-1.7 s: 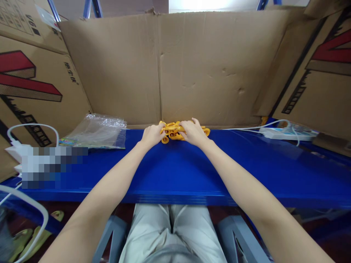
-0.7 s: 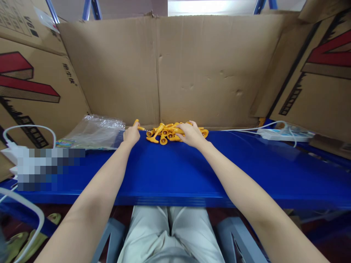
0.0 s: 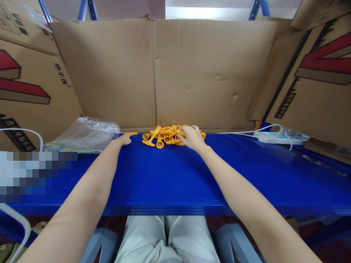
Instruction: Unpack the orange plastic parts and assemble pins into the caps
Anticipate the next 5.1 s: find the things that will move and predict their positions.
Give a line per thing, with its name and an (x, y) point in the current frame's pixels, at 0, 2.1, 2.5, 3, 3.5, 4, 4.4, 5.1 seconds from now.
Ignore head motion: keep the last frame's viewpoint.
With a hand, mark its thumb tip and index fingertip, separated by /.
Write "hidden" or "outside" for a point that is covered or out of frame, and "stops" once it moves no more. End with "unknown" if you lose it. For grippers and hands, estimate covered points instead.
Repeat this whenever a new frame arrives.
orange plastic cap: (181, 132) (214, 129) (206, 131) stops
orange T-handle corkscrew pin: hidden (201, 146) (201, 146) (201, 146) (192, 133) (173, 130) (161, 123) (162, 128)
orange plastic cap: hidden (202, 137) (202, 137) (202, 137) (198, 117) (179, 118) (176, 118) (176, 127)
right hand: (179, 135)/(177, 131) (210, 128)/(213, 128) (207, 132)/(210, 131) (203, 136)/(204, 136) (194, 114)/(196, 114) (177, 115)/(176, 111) (177, 117)/(177, 111) (178, 130)/(174, 127)

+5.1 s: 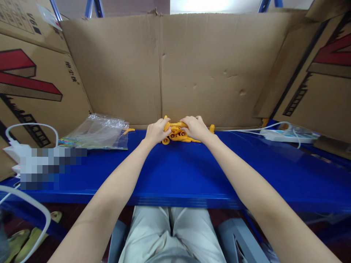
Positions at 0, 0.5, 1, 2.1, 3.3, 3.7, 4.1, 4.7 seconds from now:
orange T-handle corkscrew pin: (167, 124) (167, 125) (167, 125) (166, 125) (160, 122) (160, 122) (153, 120) (143, 115)
orange plastic cap: (181, 124) (179, 124) (179, 125) (179, 125) (176, 123) (178, 123) (179, 121) (227, 120)
left hand: (169, 128)/(169, 120) (169, 128)/(168, 121) (168, 129)/(168, 121) (167, 128)/(166, 121) (162, 124)/(163, 121) (161, 125)/(163, 122) (154, 123)/(156, 118) (145, 124)/(149, 118)
right hand: (183, 127)/(180, 124) (181, 126)/(179, 123) (181, 127)/(180, 124) (181, 127)/(179, 123) (182, 125)/(176, 123) (185, 124)/(178, 122) (185, 124)/(181, 120) (225, 123)/(227, 123)

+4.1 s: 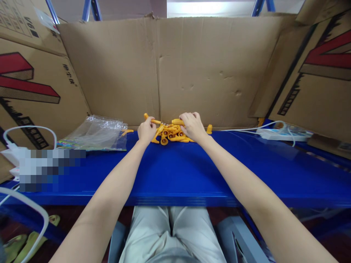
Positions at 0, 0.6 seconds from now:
orange T-handle corkscrew pin: (151, 121) (141, 116)
orange plastic cap: (177, 122) (224, 120)
left hand: (152, 124)/(154, 119) (144, 125)/(147, 119)
right hand: (183, 125)/(179, 120) (222, 123)/(224, 123)

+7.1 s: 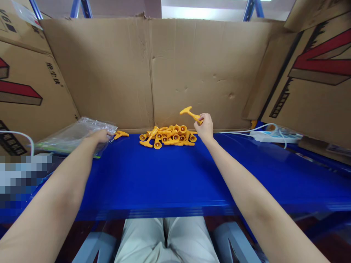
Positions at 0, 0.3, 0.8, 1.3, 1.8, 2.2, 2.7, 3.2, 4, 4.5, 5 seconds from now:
orange T-handle corkscrew pin: (187, 111) (175, 112) (162, 123) (157, 127) (157, 131) (157, 132) (151, 128) (134, 126) (125, 128) (122, 129) (122, 132)
orange plastic cap: (198, 118) (189, 119) (174, 124) (170, 128) (170, 130) (171, 128) (205, 120) (216, 132) (212, 131) stops
right hand: (198, 122)/(197, 119) (190, 122)/(187, 117) (182, 127)/(173, 123) (172, 129)/(169, 126) (175, 128)/(170, 129) (175, 130)/(170, 126) (203, 122)/(205, 120) (214, 131)/(216, 130) (212, 135)/(216, 132) (212, 139)/(213, 135) (213, 139)/(212, 135)

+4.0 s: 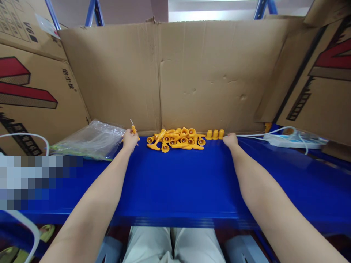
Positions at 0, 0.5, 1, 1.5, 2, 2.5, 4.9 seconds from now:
orange T-handle corkscrew pin: hidden hidden hidden hidden hidden (202, 127) (132, 127)
orange plastic cap: hidden hidden (201, 142) (201, 142) (203, 139) (207, 132) (207, 137)
left hand: (137, 133)/(136, 130) (144, 134)/(135, 128) unknown
right hand: (222, 138)/(225, 135) (222, 143)/(223, 138) (223, 142)/(221, 138) (210, 136)/(207, 135) (202, 141)/(204, 137) (208, 135)/(208, 132) (208, 142)/(207, 143)

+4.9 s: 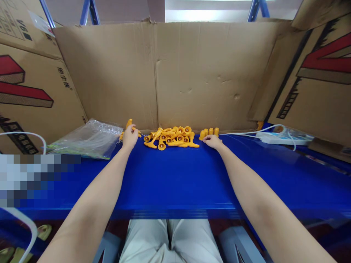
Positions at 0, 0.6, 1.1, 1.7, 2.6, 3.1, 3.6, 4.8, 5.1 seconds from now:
orange T-handle corkscrew pin: (193, 145) (193, 145) (193, 145) (193, 145) (165, 130) (164, 133) (161, 135) (147, 126) (131, 128)
orange plastic cap: (191, 136) (191, 136) (191, 136) (193, 136) (176, 132) (176, 131) (174, 130) (203, 137) (200, 136)
orange T-handle corkscrew pin: (129, 125) (131, 129) (126, 136) (126, 136) (126, 136) (126, 136) (126, 136) (126, 136) hidden
left hand: (136, 130)/(136, 125) (130, 135)/(132, 130) (133, 145)/(135, 136) (136, 136)/(137, 132) (167, 136)/(168, 128) (167, 137)/(167, 131) (165, 138)/(160, 138) (149, 125)/(152, 126) (135, 131)/(136, 127)
right hand: (204, 140)/(202, 141) (200, 140)/(199, 139) (200, 141)/(199, 140) (195, 141)/(189, 141) (175, 134)/(172, 130) (177, 130)/(175, 131) (177, 129)/(170, 130) (200, 136)/(201, 136) (202, 138)/(202, 136)

